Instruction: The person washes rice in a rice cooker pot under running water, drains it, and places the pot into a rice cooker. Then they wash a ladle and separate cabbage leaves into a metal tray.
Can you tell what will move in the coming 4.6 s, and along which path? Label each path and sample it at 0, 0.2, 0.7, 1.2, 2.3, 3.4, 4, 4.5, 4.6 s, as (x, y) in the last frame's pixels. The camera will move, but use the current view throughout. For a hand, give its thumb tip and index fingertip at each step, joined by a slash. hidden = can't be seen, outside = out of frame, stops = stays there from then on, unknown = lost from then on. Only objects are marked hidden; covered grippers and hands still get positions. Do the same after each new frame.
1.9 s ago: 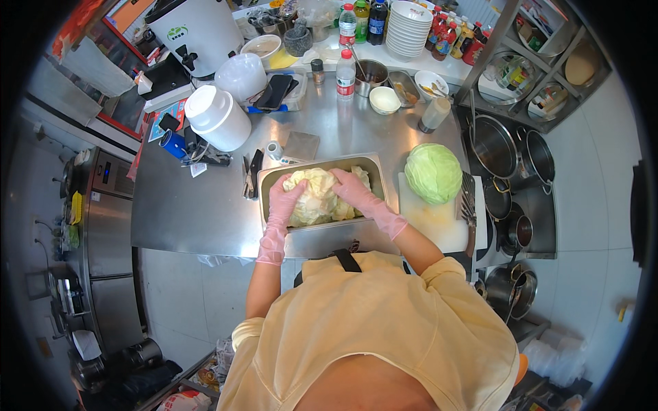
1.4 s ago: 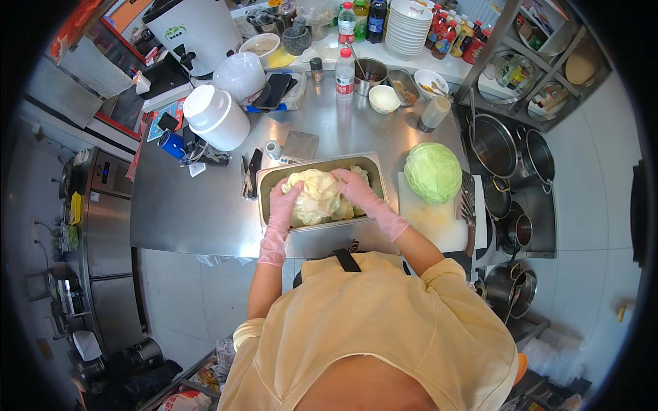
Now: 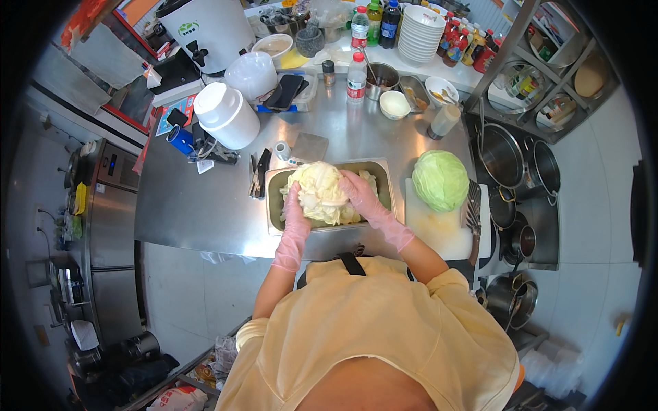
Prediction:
pale yellow cabbage head: (320, 190) (322, 190) (327, 186) (316, 188) (308, 194) (312, 190) (268, 204) (304, 181) (309, 180)
left hand: (294, 183)/(304, 178) (296, 182)/(305, 178) (296, 180)/(313, 185) (304, 190)/(293, 170) (298, 204)/(291, 183) (297, 198)/(292, 182) (267, 202)/(280, 186) (280, 194)/(287, 177) (293, 192)/(293, 178)
right hand: (340, 179)/(332, 175) (343, 178)/(335, 176) (347, 178)/(346, 170) (330, 205)/(334, 174) (363, 168)/(357, 168) (340, 172)/(340, 160) (340, 183)/(341, 173) (328, 196)/(324, 173) (328, 192)/(325, 174)

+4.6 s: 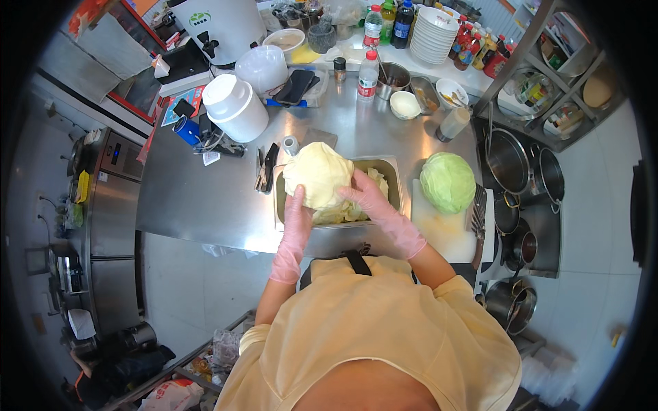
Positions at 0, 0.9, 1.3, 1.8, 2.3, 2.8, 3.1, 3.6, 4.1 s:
pale yellow cabbage head: (318, 176) (337, 177) (339, 189) (350, 187) (341, 174) (341, 180) (348, 177) (370, 172) (358, 190)
left hand: (302, 187)/(301, 173) (323, 190)/(315, 182) (327, 183)/(309, 168) (315, 190)/(312, 177) (342, 192)/(333, 179) (337, 196)/(330, 176) (340, 199)/(329, 178) (321, 196)/(318, 179) (347, 198)/(337, 177)
right hand: (337, 189)/(334, 170) (347, 186)/(357, 174) (350, 192)/(359, 176) (365, 183)/(371, 171) (355, 189)/(363, 172) (344, 196)/(351, 158) (350, 190)/(360, 156) (379, 173)/(382, 156) (362, 195)/(362, 168)

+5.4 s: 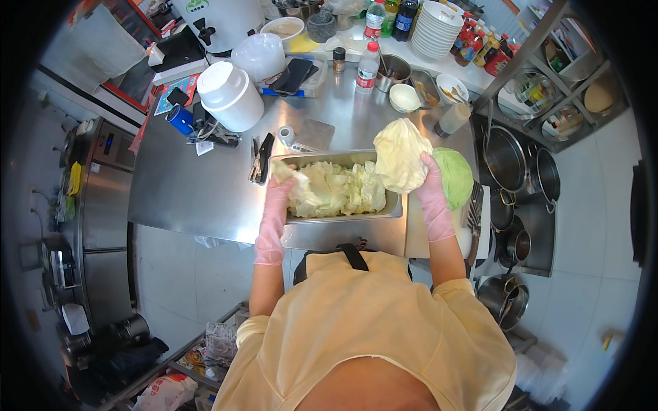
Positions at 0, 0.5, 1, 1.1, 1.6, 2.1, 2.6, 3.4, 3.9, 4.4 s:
pale yellow cabbage head: (401, 155) (399, 158) (440, 189) (440, 215) (434, 229) stops
pale cabbage leaf: (292, 183) (295, 183) (340, 184) (341, 185) (326, 185) (336, 178) (340, 175) (337, 184) stops
left hand: (297, 180)/(295, 165) (299, 181)/(292, 170) (343, 183)/(338, 168) (343, 183)/(338, 170) (326, 185)/(325, 173) (331, 175)/(329, 178) (328, 169)/(335, 172) (324, 176)/(331, 176) (321, 170)/(326, 170) (329, 175)/(327, 183)
right hand: (423, 154)/(407, 141) (423, 155)/(410, 147) (453, 192)/(449, 178) (448, 214)/(445, 201) (442, 216)/(450, 205) (343, 174)/(341, 165) (346, 160)/(340, 164) (335, 180)/(334, 173) (342, 173)/(343, 170) (335, 186)/(340, 171)

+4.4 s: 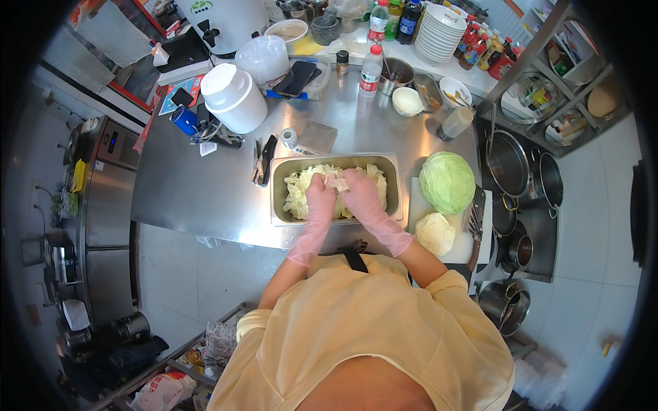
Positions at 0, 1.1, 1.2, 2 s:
pale cabbage leaf: (336, 183) (306, 189) (302, 189) (326, 183)
left hand: (331, 178)/(328, 186) (306, 175)/(313, 183) (299, 173)/(306, 181) (313, 175)/(320, 170)
right hand: (336, 190)/(341, 174) (356, 184)/(357, 184) (359, 182)/(360, 182) (326, 187)/(327, 175)

